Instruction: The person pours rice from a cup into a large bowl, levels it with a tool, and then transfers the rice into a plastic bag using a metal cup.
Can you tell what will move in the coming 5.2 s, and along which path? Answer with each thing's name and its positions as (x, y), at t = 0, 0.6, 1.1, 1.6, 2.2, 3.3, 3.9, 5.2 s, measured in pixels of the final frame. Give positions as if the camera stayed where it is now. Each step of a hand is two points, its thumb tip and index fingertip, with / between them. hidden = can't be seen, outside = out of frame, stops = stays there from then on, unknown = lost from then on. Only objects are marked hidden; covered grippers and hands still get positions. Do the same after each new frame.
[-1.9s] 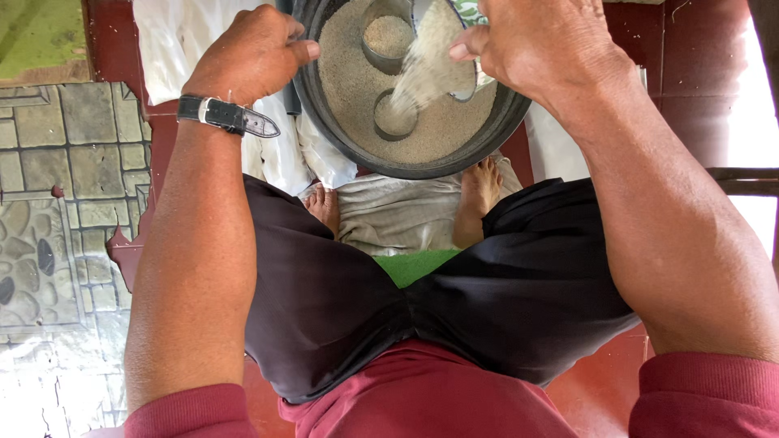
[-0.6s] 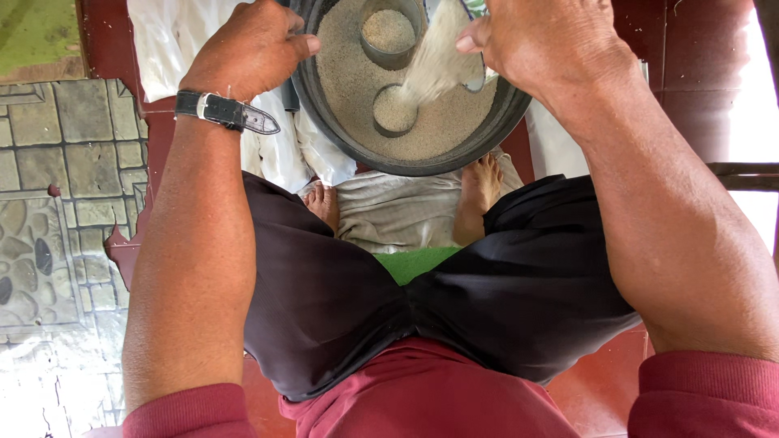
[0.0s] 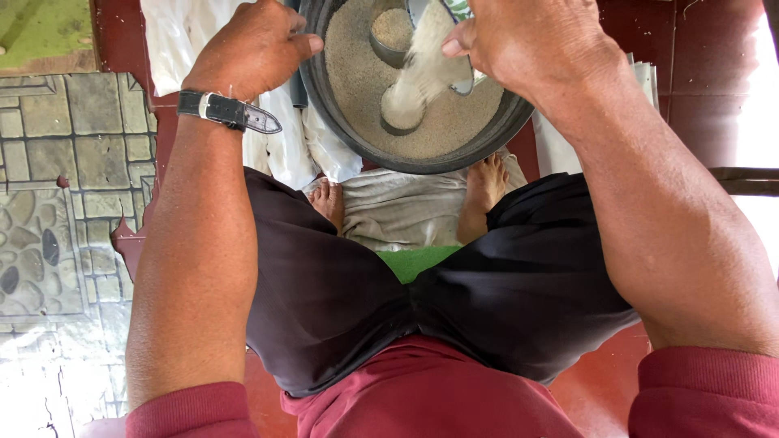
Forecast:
green and white patterned mug: (450, 44) (468, 36) (503, 16) (487, 30) (476, 60) (483, 28) stops
gray leveling pipe: (293, 95) (293, 95) (293, 95) (293, 95) (297, 28) (426, 7) (409, 60) (403, 109)
left hand: (315, 45)/(280, 64) (329, 29)/(309, 32) (319, 24)/(310, 24) (284, 50)/(267, 63) (287, 78)/(286, 82) (421, 87)/(419, 80) (369, 132)/(364, 128) (379, 127)/(360, 119)
right hand: (451, 47)/(462, 56) (489, 34)/(514, 59) (542, 4)/(546, 25) (511, 42)/(507, 42) (495, 77)/(494, 92) (418, 80)/(428, 67) (439, 108)/(439, 83) (422, 135)/(416, 123)

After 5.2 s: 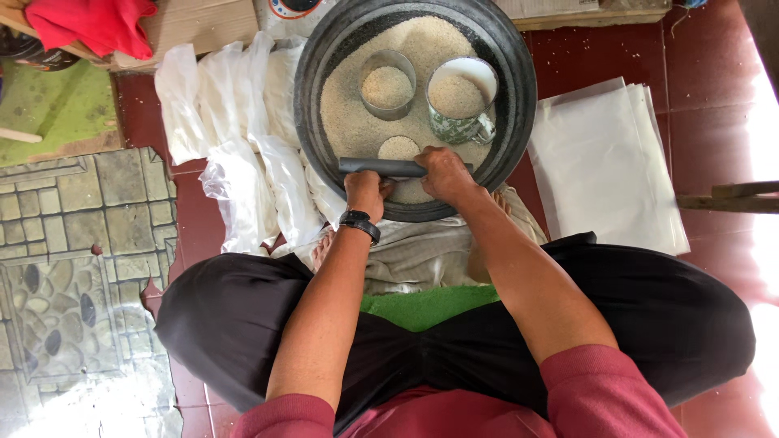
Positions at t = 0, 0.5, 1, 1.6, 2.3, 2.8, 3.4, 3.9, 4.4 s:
small dark metal measuring cup: (398, 155) (398, 155) (398, 155) (397, 155) (398, 140) (401, 140) (412, 108) (468, 29) (452, 4)
gray leveling pipe: (399, 168) (347, 131) (281, 115) (259, 106) stops
left hand: (381, 176)/(364, 167) (386, 134)/(366, 141) (298, 122)/(285, 118) (292, 47)/(293, 47) (367, 128)/(369, 140) (383, 121)/(400, 132) (365, 88)/(389, 112) (252, 75)/(269, 84) (242, 79)/(254, 92)
right hand: (424, 179)/(417, 168) (388, 168)/(388, 155) (427, 157)/(431, 146) (380, 184)/(412, 134) (380, 166)/(409, 109) (426, 131)/(443, 112) (425, 97)/(432, 94) (477, 21)/(479, 13) outside

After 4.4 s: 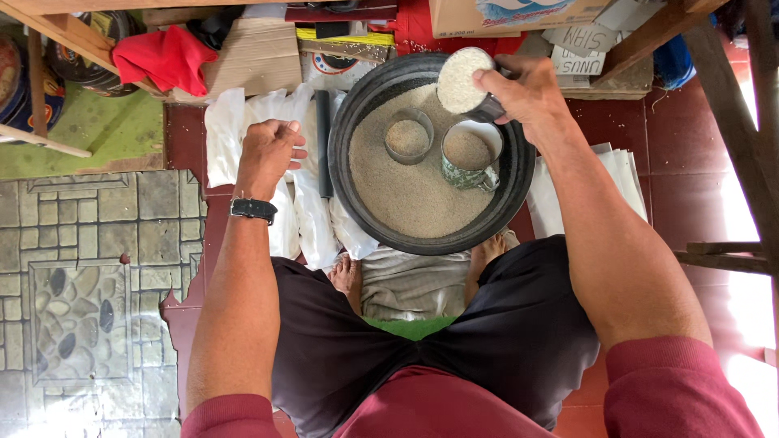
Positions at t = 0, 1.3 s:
right hand: (474, 80)/(493, 64) (482, 66)/(487, 53)

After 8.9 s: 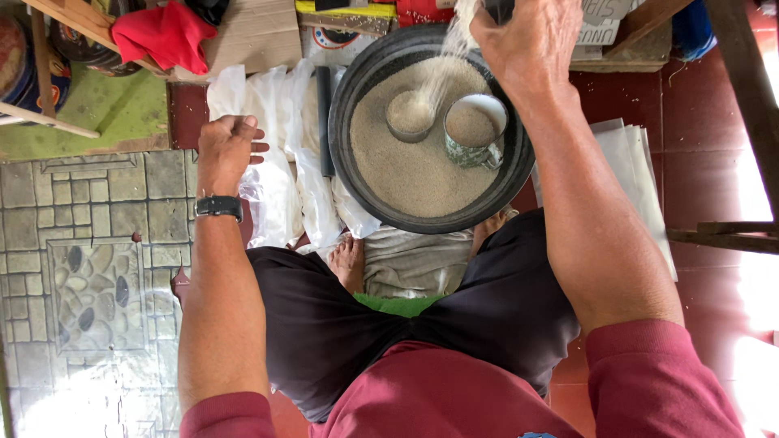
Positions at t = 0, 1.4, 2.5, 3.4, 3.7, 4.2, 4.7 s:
small dark metal measuring cup: hidden outside (473, 2) outside outside (474, 7) (461, 11)
left hand: (252, 118)/(259, 125) (271, 120)/(274, 132) (291, 118)/(292, 133) (292, 118)/(296, 132) stops

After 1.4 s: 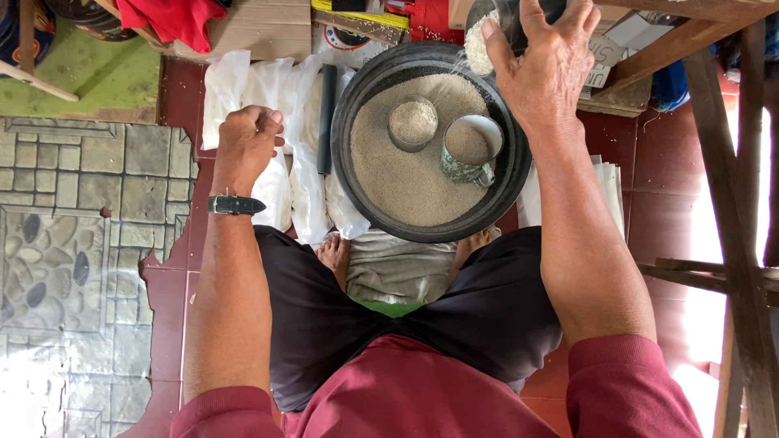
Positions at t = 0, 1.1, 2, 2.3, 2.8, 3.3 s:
small dark metal measuring cup: (505, 29) (498, 32) (496, 26) (491, 28) (496, 36) (485, 38)
left hand: (280, 111)/(280, 124) (298, 112)/(297, 127) stops
right hand: (483, 26)/outside (473, 50)/(509, 9) (463, 49)/outside (462, 50)/outside (469, 50)/outside (461, 54)/outside

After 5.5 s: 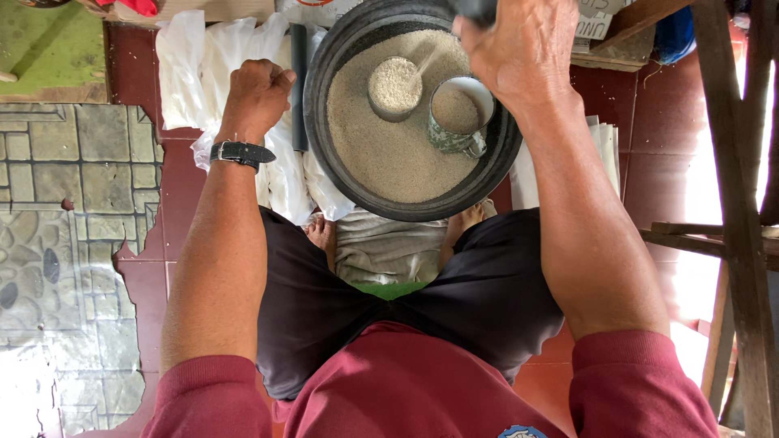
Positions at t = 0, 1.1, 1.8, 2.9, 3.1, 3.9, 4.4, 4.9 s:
small dark metal measuring cup: (475, 11) (366, 157) (352, 127) stops
clear empty plastic bag: (594, 158) (594, 158) (594, 158) (594, 158) (630, 182) (655, 214) (721, 227) (719, 139)
left hand: (289, 72)/(286, 92) (272, 81)/(263, 100) (258, 82)/(242, 107) (240, 104)/(229, 94) (238, 113)/(222, 100) (289, 128)/(274, 114) (210, 202)/(246, 158) (460, 126)/(452, 97)
right hand: (454, 17)/outside (375, 154)/(380, 157) (362, 131)/(361, 137) (511, 167)/(537, 154) (518, 186)/(525, 190) (522, 199)/(520, 199) (636, 197)/(624, 199) (703, 133)/(746, 193)

